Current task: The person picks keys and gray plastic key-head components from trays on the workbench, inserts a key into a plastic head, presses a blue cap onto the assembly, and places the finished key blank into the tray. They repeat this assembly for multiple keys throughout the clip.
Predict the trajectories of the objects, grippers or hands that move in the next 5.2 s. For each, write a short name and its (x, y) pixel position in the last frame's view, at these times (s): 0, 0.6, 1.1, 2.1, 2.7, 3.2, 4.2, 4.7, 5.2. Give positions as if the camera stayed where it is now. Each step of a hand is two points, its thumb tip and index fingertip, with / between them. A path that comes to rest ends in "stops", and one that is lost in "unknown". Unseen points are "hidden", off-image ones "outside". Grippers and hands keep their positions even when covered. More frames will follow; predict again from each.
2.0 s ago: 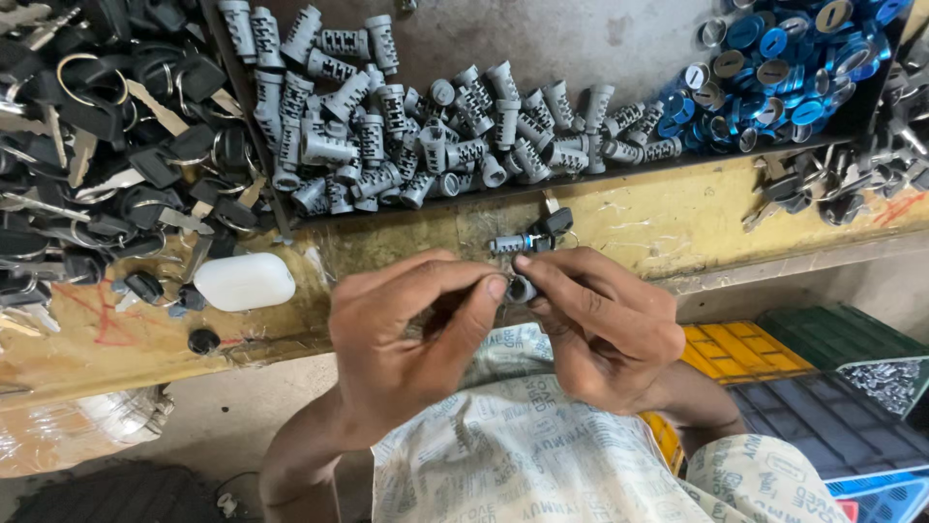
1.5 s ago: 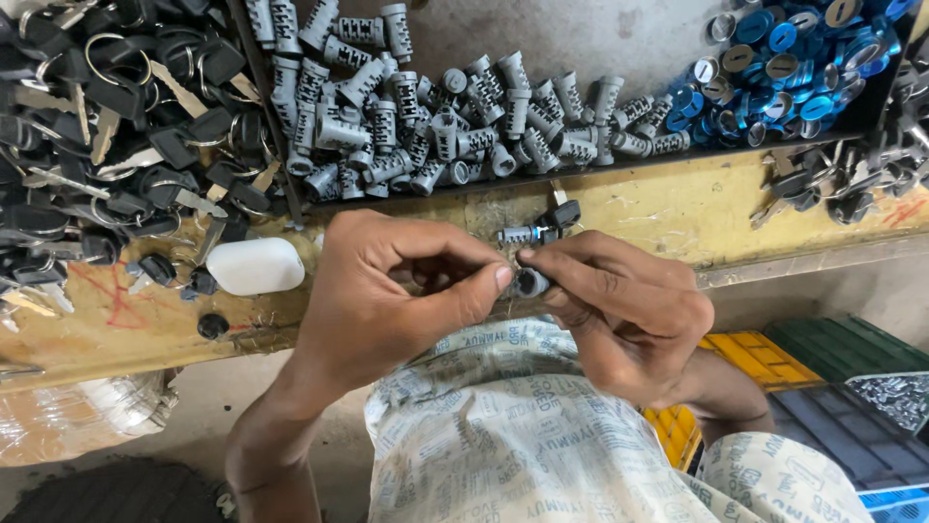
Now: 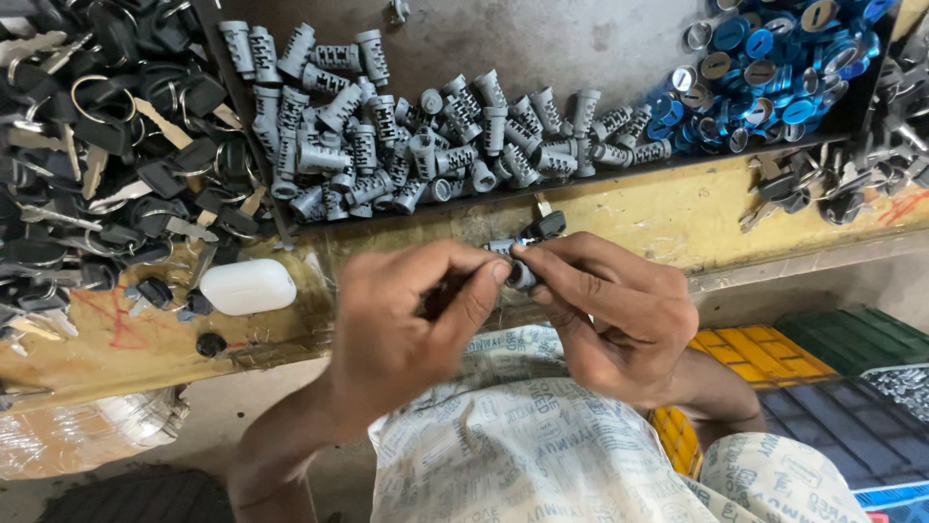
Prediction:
gray slotted lock cylinder: (520, 273) (468, 284) (470, 265) (532, 338) (514, 300) (469, 282) (506, 277) hidden hidden
blue round cap: hidden hidden hidden (543, 340) (523, 295) (479, 278) (513, 275) hidden hidden
black keys on a ring with a blue-capped cylinder: (537, 232) (537, 232) (537, 232) (537, 232) (537, 232) (576, 284) (533, 272) hidden hidden
left hand: (499, 273)/(496, 280) (461, 277)/(459, 269) (469, 260)/(462, 250) (546, 336)/(531, 323) (530, 301)/(532, 282) (482, 278)/(488, 258) (499, 291)/(515, 268) (490, 256)/(500, 244) (495, 250)/(499, 240)
right hand: (555, 286)/(530, 248) (573, 264)/(541, 247) (639, 23)/(647, 14) (554, 340)/(555, 314) (556, 306)/(556, 275) (575, 267)/(554, 280) (539, 290)/(542, 290) unknown

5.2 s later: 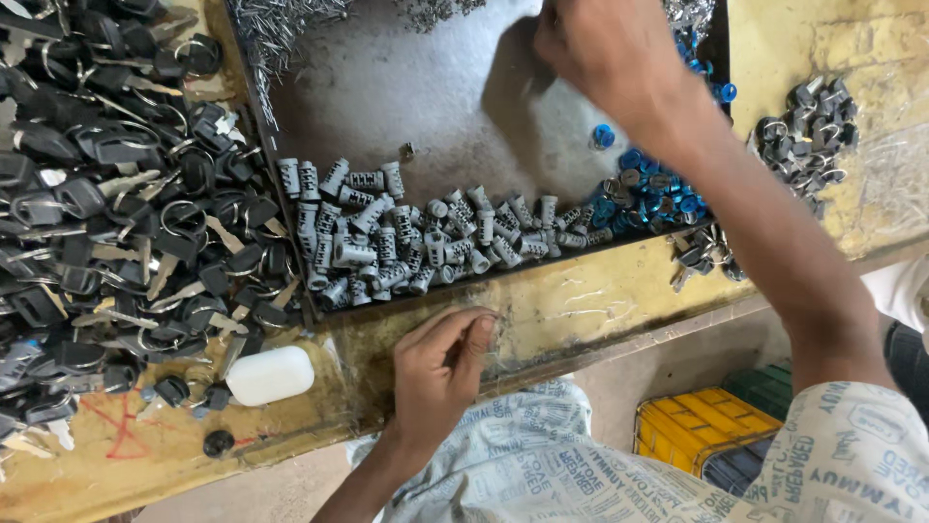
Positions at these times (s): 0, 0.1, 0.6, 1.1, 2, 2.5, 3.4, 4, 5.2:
left hand: (492, 320)/(492, 313) (489, 325)/(489, 313) (479, 328)/(488, 315) (478, 323)/(482, 327) (521, 341)/(511, 330) (502, 340)/(504, 335) (489, 324)/(487, 322) (481, 322)/(485, 322) (502, 331)/(509, 319)

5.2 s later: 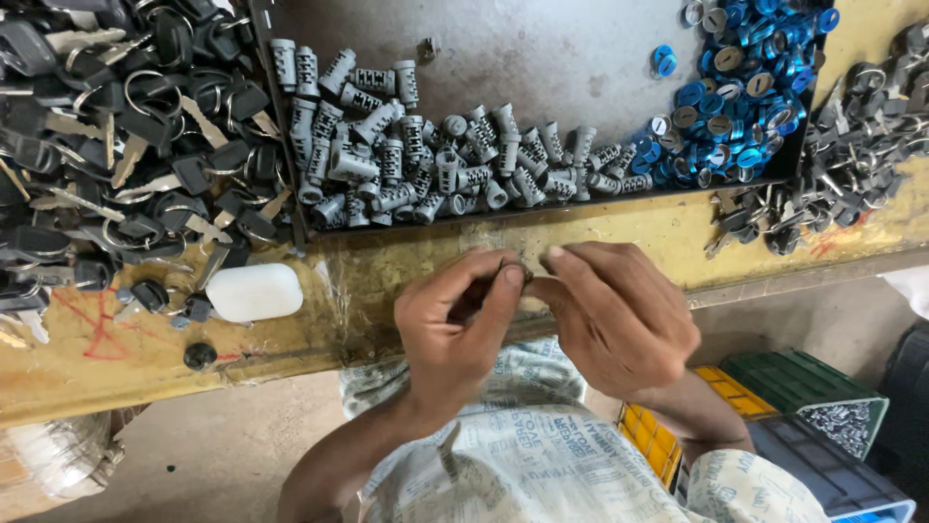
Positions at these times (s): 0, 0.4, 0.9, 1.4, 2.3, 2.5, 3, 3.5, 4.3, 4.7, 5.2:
gray slotted lock cylinder: (508, 154) (508, 154) (535, 92) (553, 276) (541, 281) (545, 278) (502, 275) (507, 271) (532, 336) (569, 343) (531, 288)
blue round cap: hidden hidden hidden hidden hidden hidden hidden hidden (547, 335) (585, 343) (542, 288)
left hand: (511, 275)/(521, 263) (493, 276)/(505, 275) (466, 258)/(484, 268) (518, 279)/(531, 294) (521, 281)/(516, 287) (549, 275)/(537, 263) (500, 271)/(501, 266) (507, 271)/(509, 261) (547, 334)/(535, 317) (588, 356)/(592, 345) (548, 291)/(540, 271)
right hand: (550, 275)/(558, 259) (546, 144)/(535, 144) (536, 102)/(533, 88) (560, 289)/(563, 246) (555, 285)/(554, 260) (543, 291)/(555, 265) (662, 120)/(677, 105) (615, 93)/(617, 50) (560, 339)/(570, 308) (570, 344)/(608, 336) (715, 238)/(747, 212)

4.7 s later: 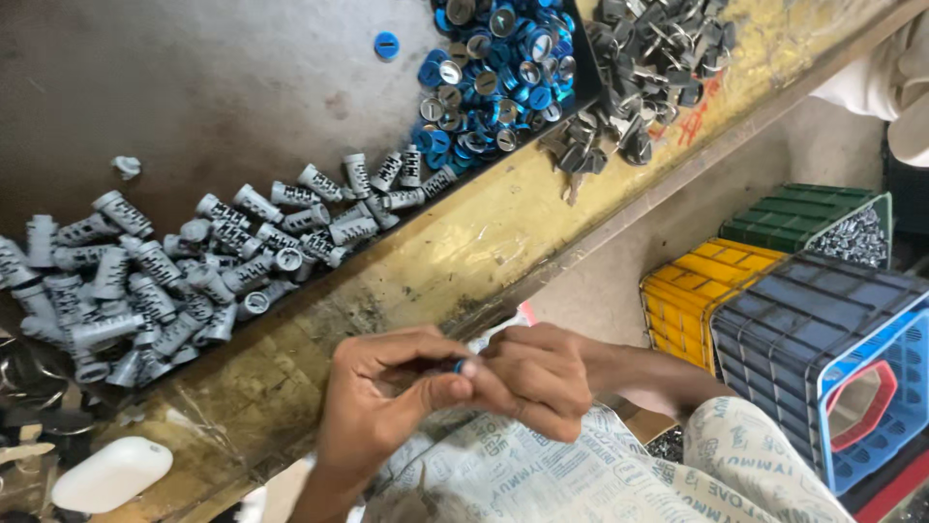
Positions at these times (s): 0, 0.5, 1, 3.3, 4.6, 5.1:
gray slotted lock cylinder: (451, 369) (397, 328) (377, 347) hidden hidden hidden
blue round cap: (460, 366) (408, 324) (383, 342) hidden hidden hidden
pair of black-headed keys on a ring: (578, 163) (571, 154) (447, 323) hidden (408, 280) (408, 280)
left hand: (470, 377)/(477, 358) (411, 325)/(401, 305) (386, 341)/(386, 318) unknown
right hand: (447, 374)/(468, 358) (564, 185)/(574, 149) (455, 283)/(442, 303) (386, 382)/(404, 351) (424, 226)/(415, 215) (417, 230)/(411, 217)

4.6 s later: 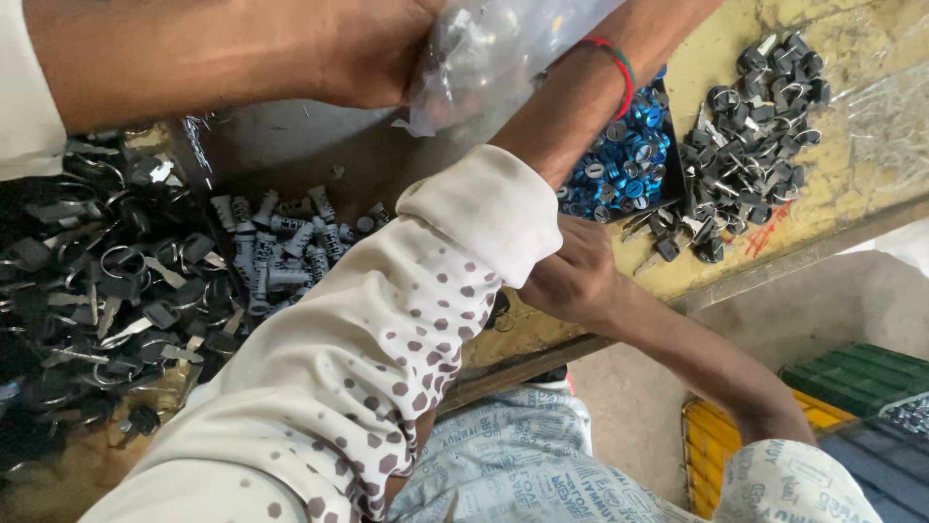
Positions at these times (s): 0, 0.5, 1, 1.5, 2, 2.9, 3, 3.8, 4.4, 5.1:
right hand: (518, 267)/(518, 254) (512, 269)/(515, 254) (498, 249)/(500, 236) (496, 241)/(502, 237) (460, 120)/(452, 115) (443, 59)/(426, 57) (451, 60)/(439, 58) (484, 179)/(468, 191) (490, 332)/(485, 325) (403, 155)/(397, 151)

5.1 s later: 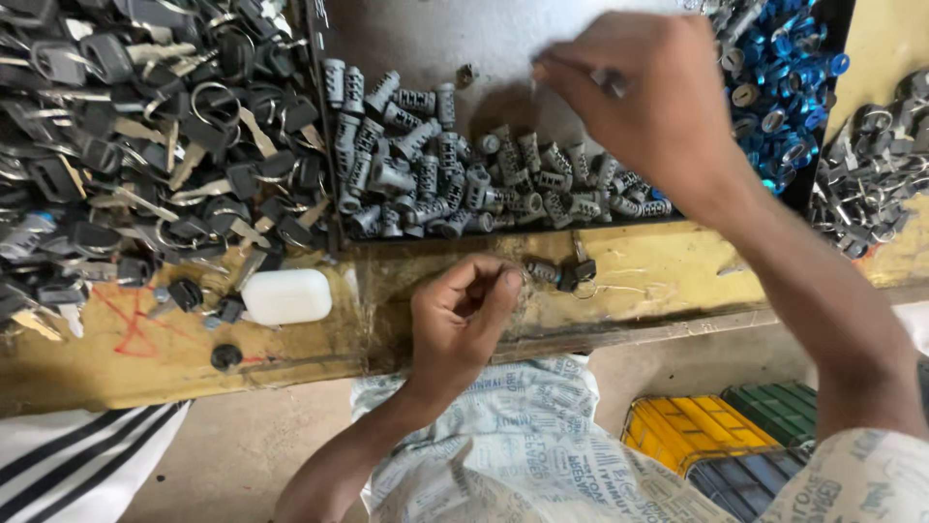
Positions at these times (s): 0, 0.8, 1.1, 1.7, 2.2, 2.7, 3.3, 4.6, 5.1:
gray slotted lock cylinder: (491, 145) (491, 145) (491, 145) (491, 145) (491, 145) (571, 108) (566, 292) (543, 324) (510, 290)
left hand: (517, 280)/(524, 287) (506, 285)/(523, 288) (530, 297)/(548, 295) (538, 305)/(553, 305) (506, 285)/(514, 287) (504, 281)/(515, 293) (539, 281)/(549, 299) (558, 327)/(558, 308) (500, 282)/(500, 279)
right hand: (553, 76)/(547, 69) (531, 289)/(553, 279) (563, 290)/(584, 295) (576, 298)/(588, 291) (557, 172)/(551, 163) (587, 102)/(581, 92) (595, 301)/(579, 267) (578, 329)/(561, 283) (676, 111)/(669, 104)

